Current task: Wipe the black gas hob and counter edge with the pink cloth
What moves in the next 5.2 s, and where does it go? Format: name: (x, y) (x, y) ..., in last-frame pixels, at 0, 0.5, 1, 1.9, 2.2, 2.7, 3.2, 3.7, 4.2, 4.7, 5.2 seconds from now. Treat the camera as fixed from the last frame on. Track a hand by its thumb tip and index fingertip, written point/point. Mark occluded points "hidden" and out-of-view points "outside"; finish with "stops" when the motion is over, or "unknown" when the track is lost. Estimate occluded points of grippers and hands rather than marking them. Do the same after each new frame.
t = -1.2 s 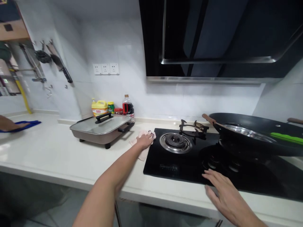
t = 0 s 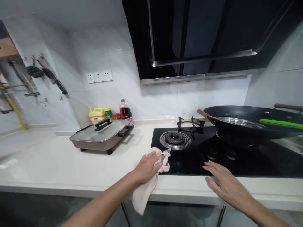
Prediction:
pink cloth: (151, 173) (156, 140) (165, 130) (155, 145) (159, 159) (179, 166) (193, 145) (205, 141) (209, 146) (202, 139) (195, 144)
left hand: (161, 163)/(164, 157) (161, 134)/(161, 132) (175, 128)/(173, 127) (161, 139)/(160, 139) (166, 154)/(166, 153) (194, 166)/(194, 162) (206, 142)/(205, 140) (221, 144)/(217, 141) (222, 155)/(221, 153) (216, 140)/(210, 133) (206, 144)/(201, 141)
right hand: (207, 177)/(203, 168) (206, 179)/(202, 169) (208, 180)/(201, 169) (207, 176)/(201, 168) (206, 175)/(201, 167) (237, 168)/(233, 167) (257, 171)/(256, 169) (259, 170)/(257, 168) (260, 170)/(256, 167) stops

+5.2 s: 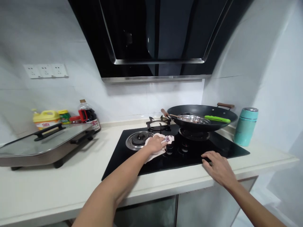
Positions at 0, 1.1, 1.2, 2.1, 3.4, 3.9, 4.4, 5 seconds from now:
pink cloth: (159, 144) (151, 173) (148, 171) (205, 156) hidden (188, 164) (148, 186) (244, 167)
left hand: (167, 143)/(165, 141) (108, 170)/(110, 163) (97, 171)/(99, 168) (99, 176)/(100, 171) (98, 176)/(99, 172) (99, 175)/(100, 171) stops
right hand: (205, 160)/(202, 158) (140, 191)/(139, 167) (128, 194)/(130, 169) (199, 156)/(198, 149) unknown

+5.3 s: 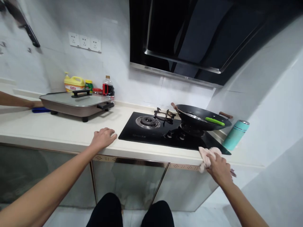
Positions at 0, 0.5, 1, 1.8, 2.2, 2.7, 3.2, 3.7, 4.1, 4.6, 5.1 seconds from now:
pink cloth: (212, 159) (144, 152) (144, 153) (146, 141) (151, 143) (165, 145) (105, 135) (99, 148) (155, 156) (154, 160) (80, 156)
left hand: (116, 135)/(114, 134) (116, 135)/(114, 136) (115, 135)/(115, 138) (114, 136)/(114, 137) (150, 144)/(149, 135) (174, 150)/(171, 143) (106, 132)/(106, 131) (104, 146)/(103, 141) (162, 169)/(162, 152) (154, 167)/(160, 155) (72, 161)/(85, 143)
right hand: (209, 167)/(208, 156) (136, 152)/(134, 148) (146, 163)/(139, 153) (148, 148)/(145, 139) (178, 143)/(176, 145) (180, 144)/(179, 146) stops

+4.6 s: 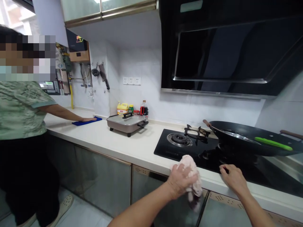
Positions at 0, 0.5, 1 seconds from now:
pink cloth: (191, 178) (128, 161) (134, 162)
left hand: (192, 187)/(197, 175) (123, 165)/(131, 151) (135, 170)/(140, 153)

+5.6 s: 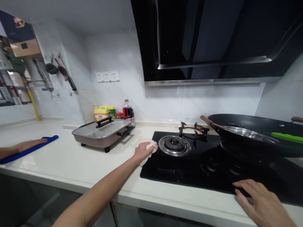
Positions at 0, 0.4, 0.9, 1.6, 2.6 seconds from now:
pink cloth: hidden (152, 141) (165, 158) (195, 151) (161, 161)

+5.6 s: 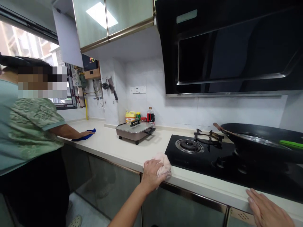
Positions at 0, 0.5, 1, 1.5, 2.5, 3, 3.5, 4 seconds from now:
pink cloth: (161, 166) (177, 170) (202, 180) (133, 160) (196, 178) (183, 172) (176, 176) (182, 179)
left hand: (165, 174)/(164, 166) (189, 181)/(184, 174) (210, 200)/(206, 184) (136, 160)/(135, 156) (204, 197)/(201, 182) (189, 188)/(185, 170) (163, 162)/(162, 156) (161, 154)/(159, 154)
right hand: (252, 208)/(247, 193) (249, 201)/(247, 190) (251, 205)/(248, 192) (248, 203)/(247, 191) (251, 203)/(247, 192) (183, 182)/(182, 169) (171, 189)/(173, 164) (180, 188)/(179, 172)

